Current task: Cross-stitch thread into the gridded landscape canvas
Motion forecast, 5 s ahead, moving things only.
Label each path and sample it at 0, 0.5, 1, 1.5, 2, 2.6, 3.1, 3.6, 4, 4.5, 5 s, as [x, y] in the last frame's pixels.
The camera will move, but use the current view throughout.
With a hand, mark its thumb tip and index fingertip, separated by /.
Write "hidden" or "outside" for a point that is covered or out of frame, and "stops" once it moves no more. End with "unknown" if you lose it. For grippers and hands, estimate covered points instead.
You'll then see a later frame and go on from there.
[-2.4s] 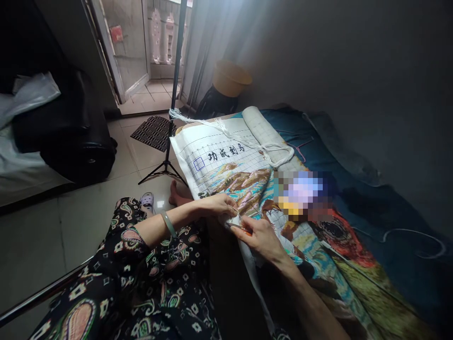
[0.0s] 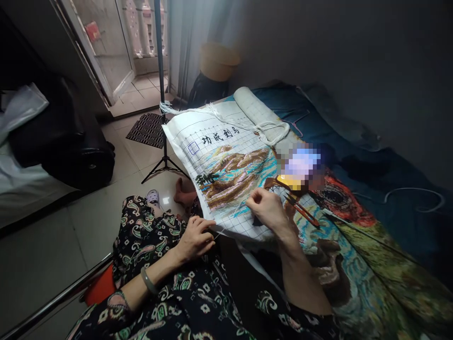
gridded landscape cross-stitch canvas: [259, 183] [258, 181] [265, 181] [270, 177] [274, 181] [271, 179] [268, 184] stops
needle with pale thread: [244, 205] [292, 211] [293, 206] [296, 207] [292, 207] [278, 213] [264, 216] [243, 239] [240, 230] [241, 228] [297, 231]
left hand: [212, 239]/[211, 242] [221, 217]/[223, 212] [204, 210]/[201, 210] [211, 207]/[211, 208] [228, 195]/[228, 196] [222, 205]/[221, 204] [195, 217]/[187, 211] [235, 237]/[232, 248] [229, 234]/[221, 240] [223, 227]/[216, 237] [208, 220]/[197, 206]
right hand: [244, 200]/[249, 204] [304, 204]/[311, 208] [310, 198]/[313, 204] [312, 205]/[310, 206] [306, 205]/[304, 205] [301, 204]/[297, 205] [275, 217]/[271, 217] [261, 229]/[256, 231] [280, 214]/[275, 217] [288, 217]/[284, 218] [337, 232]/[331, 232]

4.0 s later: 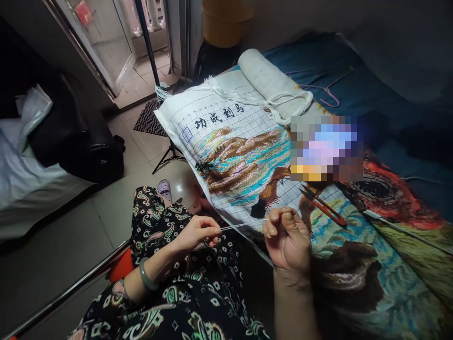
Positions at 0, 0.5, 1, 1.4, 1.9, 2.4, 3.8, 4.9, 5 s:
needle with pale thread: [237, 227] [239, 224] [306, 232] [309, 239] [228, 251] [238, 213] [235, 209] stops
left hand: [225, 230]/[219, 235] [220, 223]/[214, 231] [211, 211]/[201, 196] [217, 205]/[227, 207] [228, 208]/[231, 208] [237, 200]/[248, 199] [239, 199]/[247, 197] stops
right hand: [285, 212]/[281, 213] [294, 216]/[291, 215] [360, 239]/[354, 235] [372, 243]/[366, 242] [217, 275]/[214, 285] [242, 219]/[236, 216] [241, 215]/[233, 213] [240, 212]/[234, 212] [239, 211]/[233, 212]

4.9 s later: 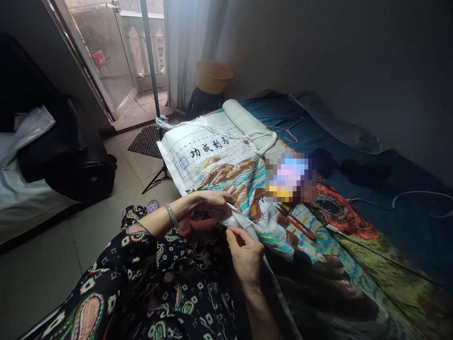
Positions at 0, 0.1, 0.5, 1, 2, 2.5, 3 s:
needle with pale thread: [224, 226] [224, 226] [229, 219] [242, 215] [279, 222] [228, 227] [225, 226]
right hand: [230, 228]/[224, 229] [228, 228]/[224, 229] [228, 223]/[225, 219] [259, 207]/[258, 212] [304, 225]/[309, 228] [234, 231]/[226, 233] [230, 227]/[227, 232]

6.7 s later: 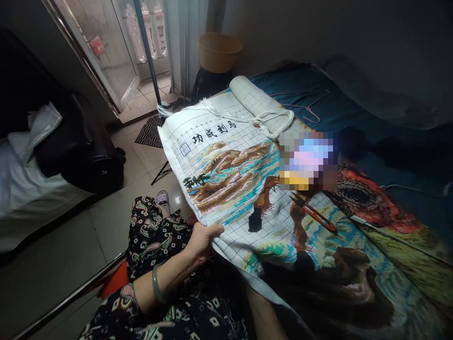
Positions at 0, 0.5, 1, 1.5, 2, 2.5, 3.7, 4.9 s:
needle with pale thread: hidden hidden hidden [220, 227] [257, 231] [252, 249] [228, 231] [227, 229]
left hand: [227, 227]/[224, 215] [227, 227]/[224, 215] [225, 225]/[223, 214] [225, 228]/[221, 216] [207, 214]/[208, 210] [227, 222]/[226, 206] [226, 221]/[223, 206] [226, 225]/[224, 218]

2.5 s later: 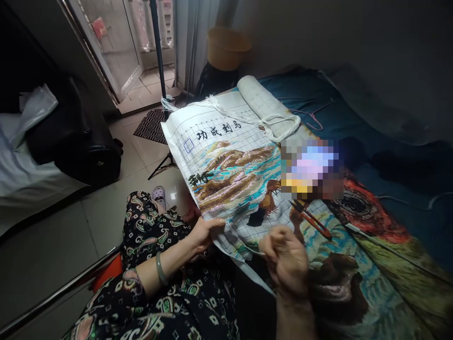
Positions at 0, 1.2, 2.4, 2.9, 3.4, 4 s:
needle with pale thread: [252, 250] [227, 231] [226, 229] [227, 225] [219, 233] [229, 230]
left hand: [228, 222]/[226, 206] [227, 221]/[223, 206] [226, 225]/[224, 218] [228, 225]/[226, 212] [228, 225]/[222, 209] [227, 221]/[222, 208]
right hand: [276, 231]/[270, 239] [232, 228]/[224, 229] [232, 227]/[225, 228] [234, 224]/[226, 224] [201, 255]/[193, 260] [235, 232]/[228, 231]

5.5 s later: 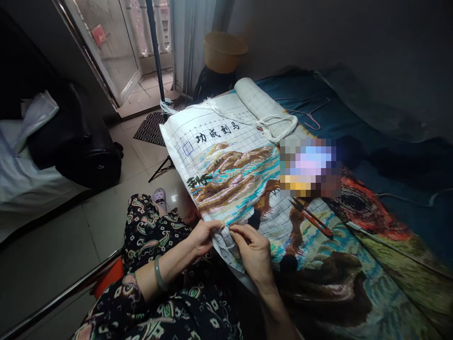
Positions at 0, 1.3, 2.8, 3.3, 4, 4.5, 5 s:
needle with pale thread: [226, 230] [230, 238] [226, 230] [226, 231] [226, 227] [267, 244] [231, 230]
left hand: [226, 225]/[224, 219] [227, 223]/[224, 215] [227, 223]/[225, 216] [228, 224]/[226, 215] [230, 228]/[228, 214] [230, 229]/[225, 208] [230, 223]/[227, 211]
right hand: [233, 229]/[227, 230] [236, 236]/[233, 235] [233, 229]/[227, 230] [231, 227]/[226, 230] [231, 223]/[226, 223] [299, 235]/[295, 239] [234, 231]/[228, 229]

